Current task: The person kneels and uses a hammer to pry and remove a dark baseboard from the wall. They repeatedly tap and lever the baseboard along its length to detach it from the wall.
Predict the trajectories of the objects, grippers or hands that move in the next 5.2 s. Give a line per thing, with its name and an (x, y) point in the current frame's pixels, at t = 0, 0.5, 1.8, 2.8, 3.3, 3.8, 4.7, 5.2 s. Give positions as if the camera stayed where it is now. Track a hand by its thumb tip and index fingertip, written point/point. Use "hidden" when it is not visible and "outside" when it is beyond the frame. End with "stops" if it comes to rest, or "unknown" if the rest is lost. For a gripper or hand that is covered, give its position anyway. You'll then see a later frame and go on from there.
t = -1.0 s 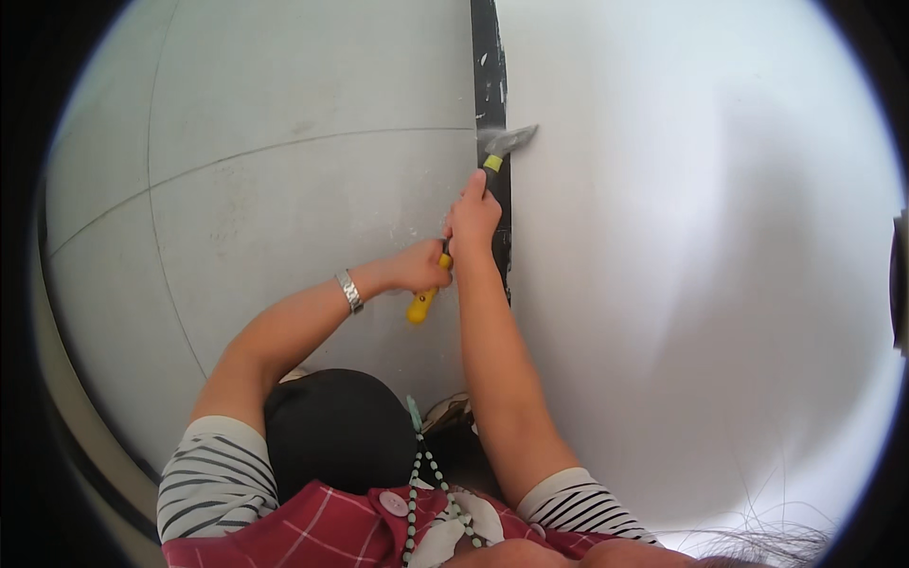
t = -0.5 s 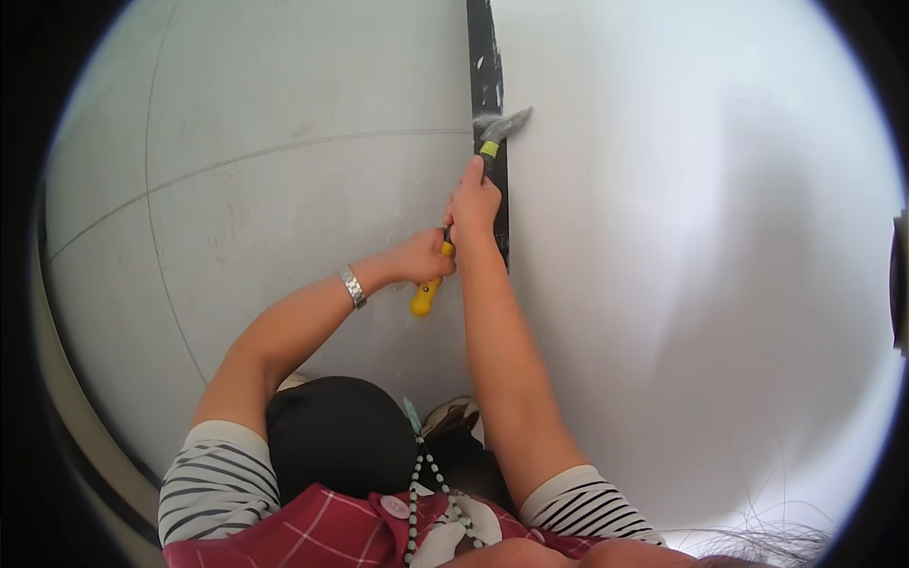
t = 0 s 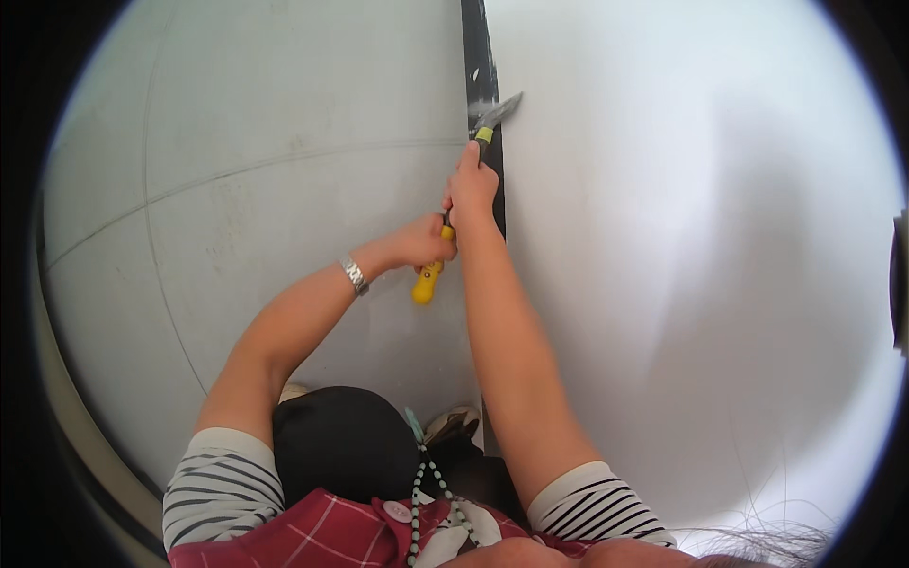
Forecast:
scraper with yellow and black handle: (459, 202) (443, 355) (437, 382) (449, 360) (442, 391) (447, 343) (556, 346) (466, 250)
left hand: (450, 258)/(447, 261) (417, 397)/(410, 395) (416, 417)/(411, 414) (428, 409)/(424, 407) (422, 433)/(409, 430) (423, 350)/(420, 352) (342, 195)/(347, 199) (260, 172)/(265, 175)
right hand: (473, 149)/(456, 173) (465, 318)/(448, 335) (460, 354)/(444, 367) (459, 344)/(445, 361) (455, 373)/(440, 387) (464, 304)/(450, 323) (542, 300)/(536, 326) (478, 221)/(456, 241)

